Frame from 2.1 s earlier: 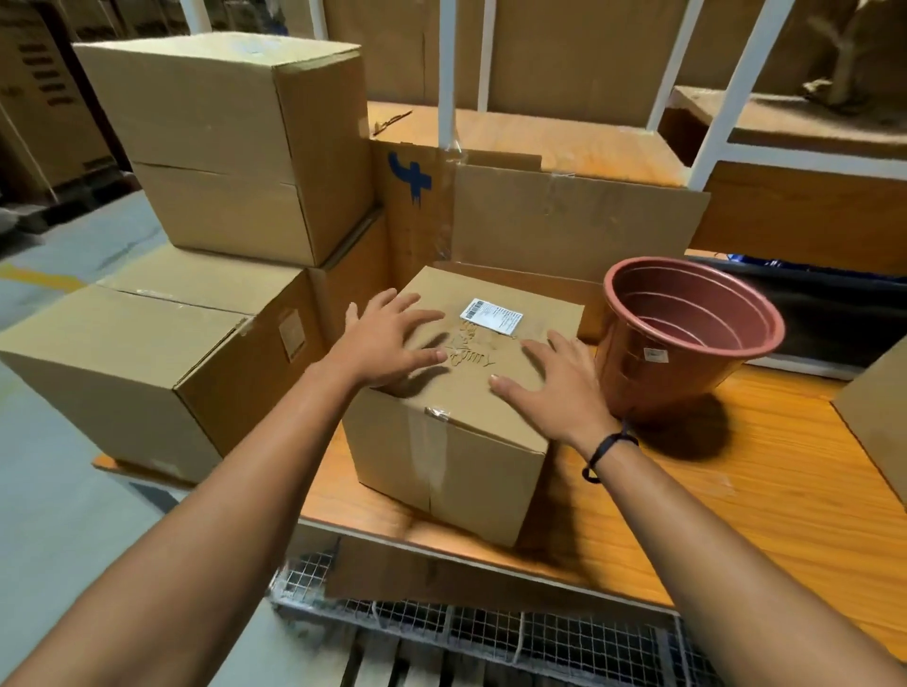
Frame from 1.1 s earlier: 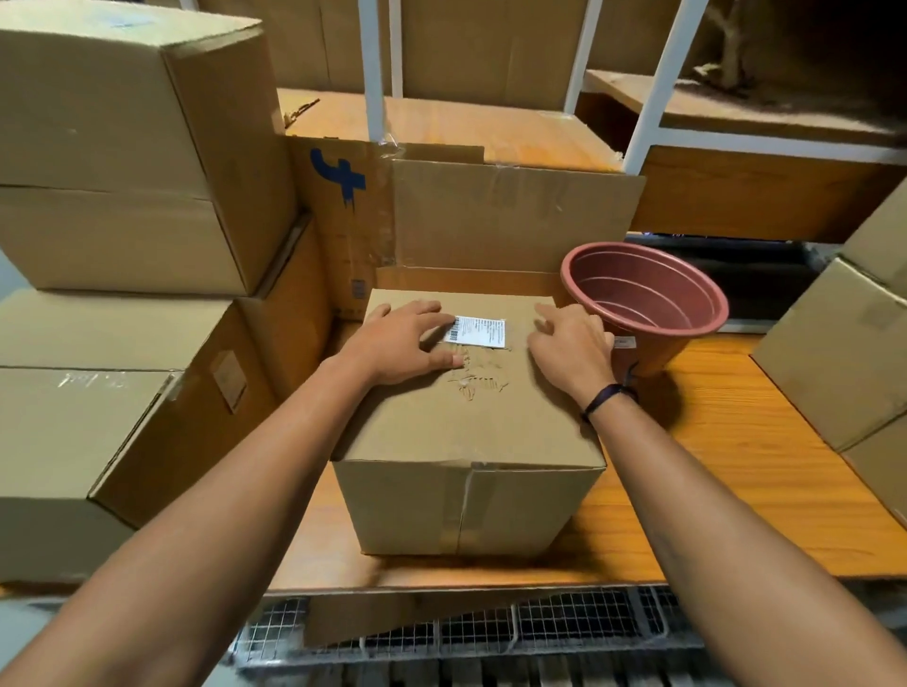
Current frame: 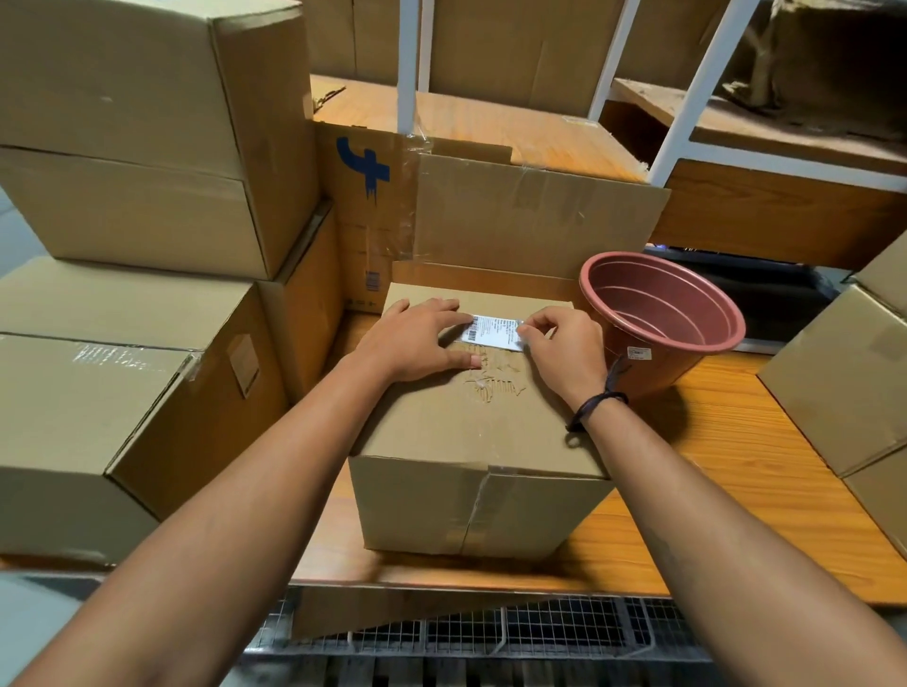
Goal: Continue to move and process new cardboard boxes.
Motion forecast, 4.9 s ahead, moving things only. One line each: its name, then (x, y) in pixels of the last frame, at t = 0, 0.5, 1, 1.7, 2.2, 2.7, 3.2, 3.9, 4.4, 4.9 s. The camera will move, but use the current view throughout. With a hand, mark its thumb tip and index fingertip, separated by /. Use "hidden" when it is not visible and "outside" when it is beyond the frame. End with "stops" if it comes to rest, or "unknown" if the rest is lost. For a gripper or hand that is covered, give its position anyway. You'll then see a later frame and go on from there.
white barcode label: (493, 333) (485, 316) (489, 311) (517, 303) (593, 296) (664, 301) (662, 299) hidden hidden hidden
left hand: (483, 352)/(474, 309) (466, 343)/(456, 292) (455, 309)/(456, 300) (472, 293)/(468, 243) (535, 293)/(531, 253) (620, 273)/(616, 240) (590, 302)/(579, 287) (572, 319)/(561, 295) (490, 355)/(473, 321) (472, 359)/(459, 326)
right hand: (524, 321)/(521, 330) (531, 291)/(528, 293) (531, 282)/(529, 286) (558, 298)/(569, 305) (614, 304)/(637, 276) (664, 299)/(661, 301) (662, 303)/(666, 301) (635, 281)/(634, 280) (547, 345)/(552, 310) (530, 344)/(545, 313)

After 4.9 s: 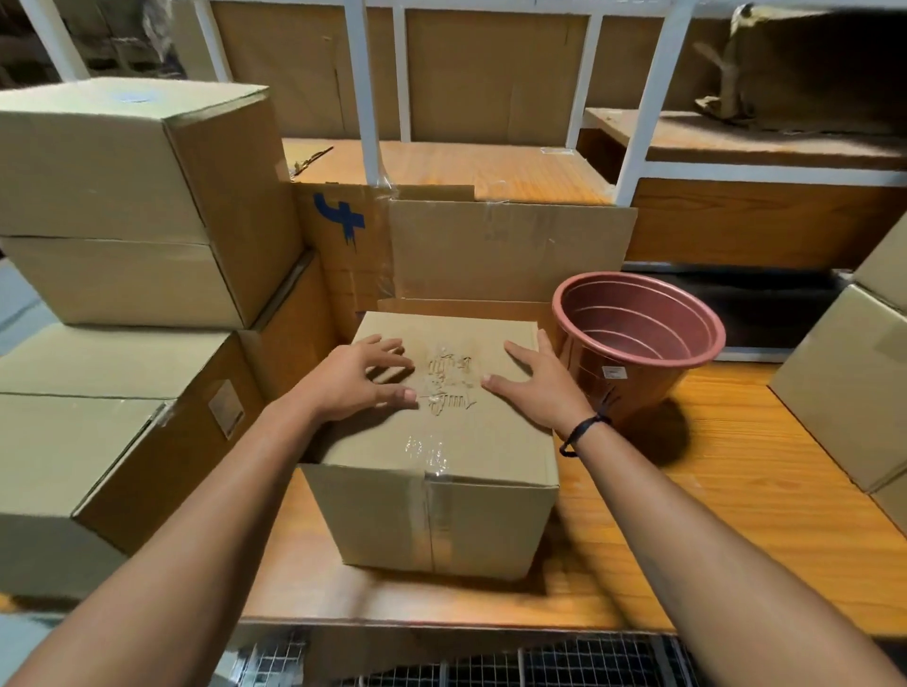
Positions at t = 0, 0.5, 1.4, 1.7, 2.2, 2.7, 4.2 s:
cardboard box with handwriting: (439, 442) (430, 439) (430, 389) (440, 416) (459, 452) (664, 576) outside
left hand: (422, 391)/(417, 359) (362, 439)/(357, 391) (384, 385)/(378, 351) (403, 407)/(386, 360) (425, 473)/(403, 401) (663, 644)/(592, 527) (829, 375)/(805, 351)
right hand: (483, 372)/(504, 340) (495, 442)/(514, 413) (490, 426)/(505, 368) (499, 398)/(521, 358) (509, 477)/(535, 412) (785, 639)/(767, 525) outside

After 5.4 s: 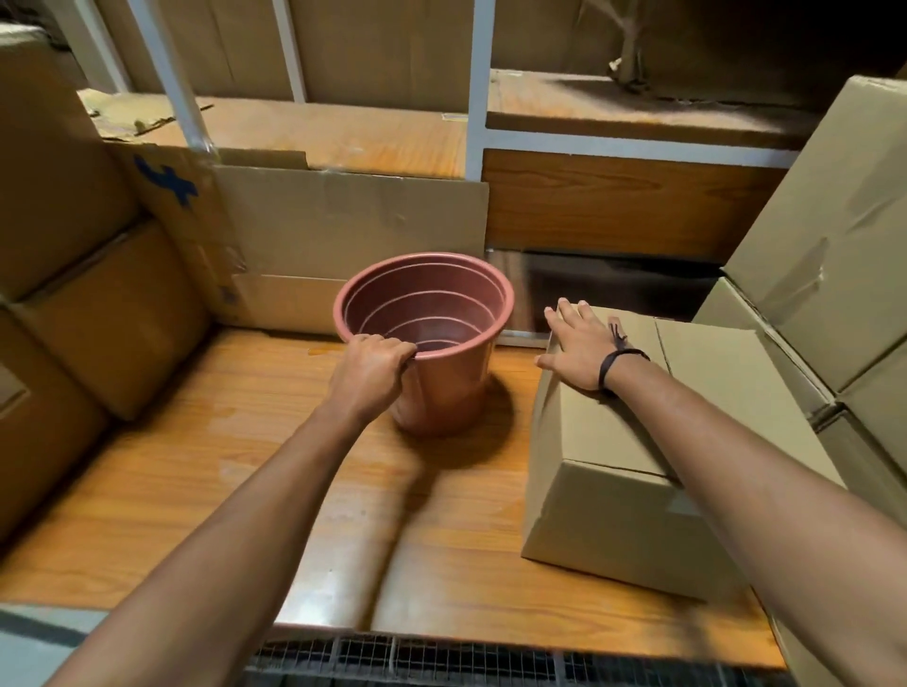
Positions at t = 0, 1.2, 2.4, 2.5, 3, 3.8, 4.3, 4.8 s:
cardboard box with handwriting: (666, 453) (648, 445) (625, 381) (626, 378) (600, 372) stops
red plastic bucket: (428, 340) (393, 332) stops
left hand: (399, 362)/(407, 363) (643, 437)/(634, 387) (642, 382)/(626, 330) (637, 380)/(623, 329) (612, 339)/(595, 298) outside outside outside
right hand: (533, 353)/(548, 304) (709, 423)/(737, 382) (682, 348)/(690, 329) (679, 347)/(687, 328) (638, 317)/(650, 292) (154, 358)/(196, 314) outside outside

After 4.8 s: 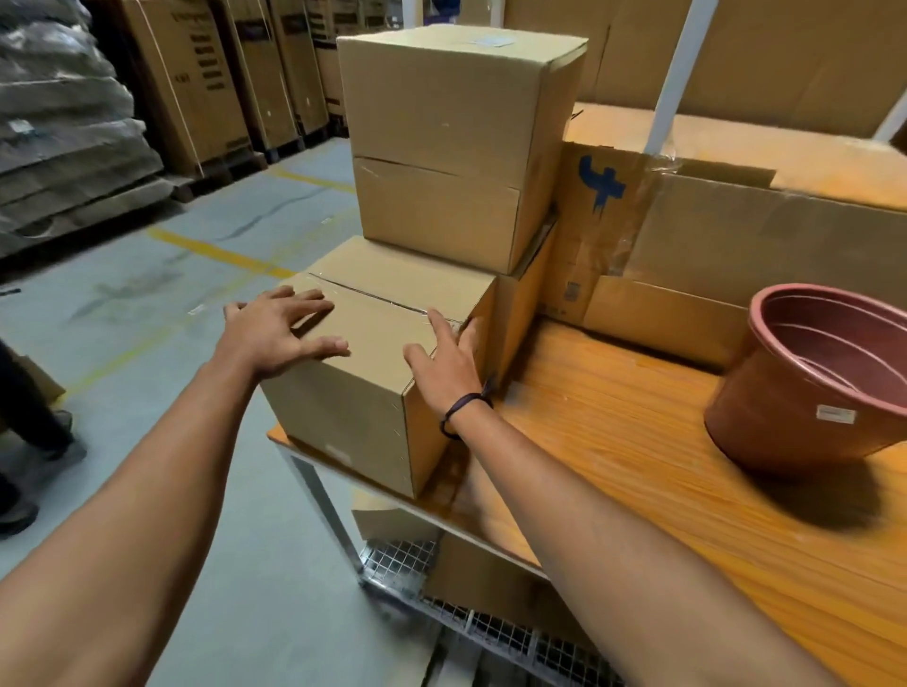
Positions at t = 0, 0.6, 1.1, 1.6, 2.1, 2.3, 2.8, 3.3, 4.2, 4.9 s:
plain taped cardboard box: (380, 361) (437, 397) (594, 446) (614, 445) (658, 432) (629, 416) (617, 424) (641, 453) (621, 449) (628, 450)
white barcode label: hidden hidden hidden hidden (783, 329) (783, 329) (783, 329) (783, 329) (620, 336) (649, 317)
left hand: (348, 340)/(333, 303) (406, 380)/(388, 342) (585, 419)/(554, 388) (587, 398)/(552, 358) (541, 403)/(544, 374) (545, 377)/(539, 356) (564, 364)/(587, 315) (550, 406)/(555, 353) (592, 354)/(571, 311) (591, 354)/(569, 308)
right hand: (408, 343)/(427, 307) (488, 406)/(505, 348) (680, 445)/(674, 388) (725, 451)/(712, 405) (719, 353)/(699, 308) (646, 333)/(651, 294) (717, 412)/(714, 383) (721, 414)/(723, 387) (594, 326)/(583, 321) (631, 302)/(631, 295)

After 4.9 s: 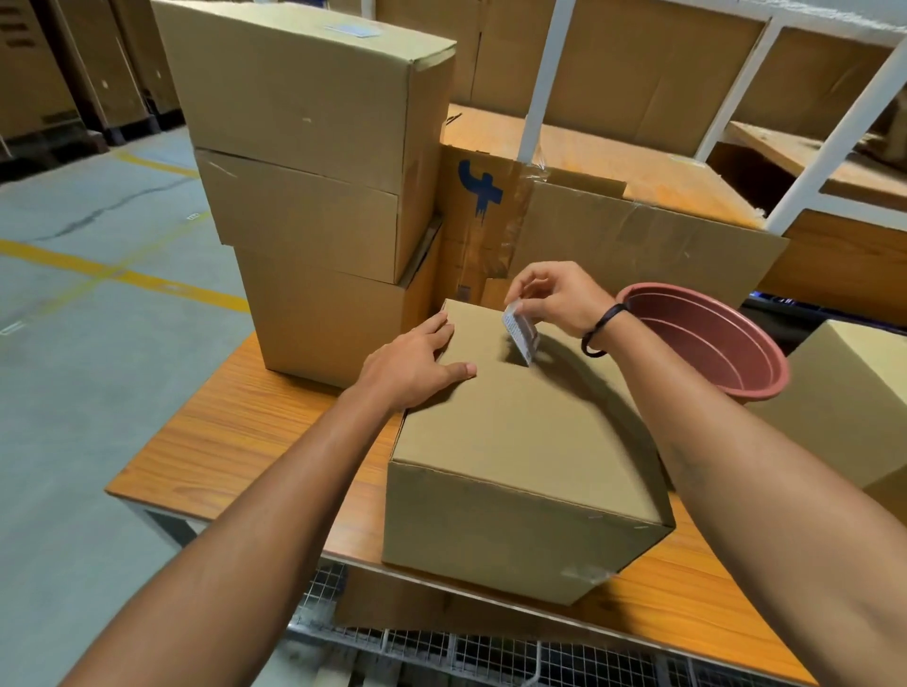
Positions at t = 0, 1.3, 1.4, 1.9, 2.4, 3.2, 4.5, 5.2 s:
plain taped cardboard box: (517, 456) (523, 464) (523, 464) (517, 458) (513, 451) (517, 453) (562, 454) (574, 475)
white barcode label: (520, 333) (617, 329) (645, 332) (730, 320) hidden hidden hidden hidden
left hand: (477, 363)/(455, 316) (573, 335)/(570, 338) (605, 330)/(596, 331) (654, 395)/(634, 344) (655, 394)/(634, 343) (496, 382)/(474, 327) (584, 417)/(569, 348) (537, 407)/(529, 355)
right hand: (511, 308)/(511, 302) (596, 347)/(599, 338) (618, 353)/(620, 342) (694, 330)/(699, 327) (665, 369)/(665, 376) (588, 404)/(600, 372) (654, 443)/(611, 401) (695, 490)/(683, 434)

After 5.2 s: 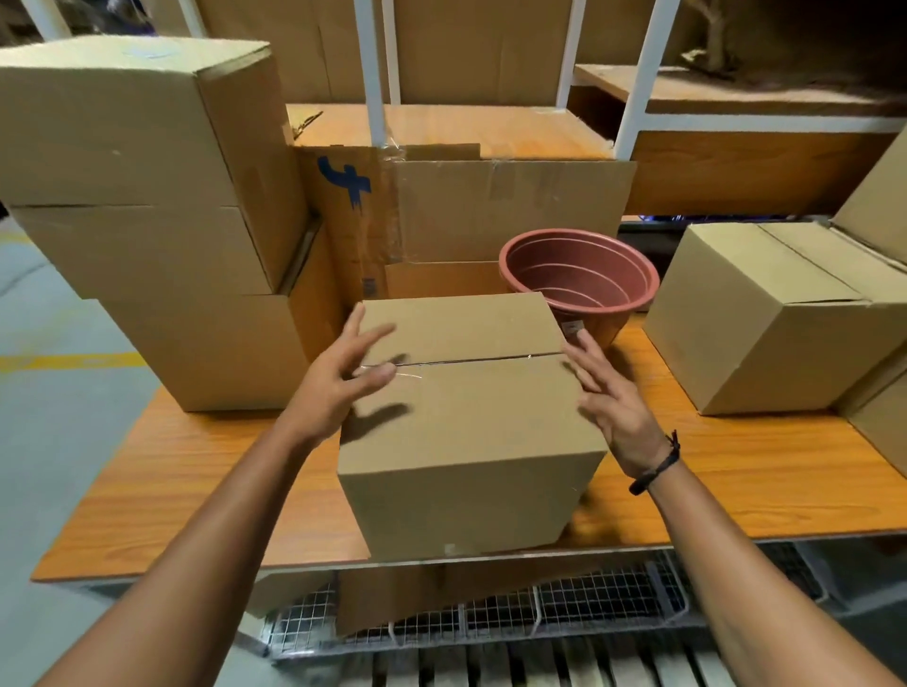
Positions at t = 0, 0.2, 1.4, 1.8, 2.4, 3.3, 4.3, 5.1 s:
plain taped cardboard box: (465, 422) (471, 424) outside outside outside outside (718, 440) hidden
left hand: (405, 370)/(401, 326) (409, 405)/(414, 362) outside/(900, 405) outside outside/(888, 349) (904, 354)/(855, 329) (284, 397)/(263, 363) (66, 141)/outside
right hand: (571, 404)/(550, 358) (547, 404)/(536, 366) outside outside outside outside (365, 397)/(366, 339) (136, 122)/(173, 38)

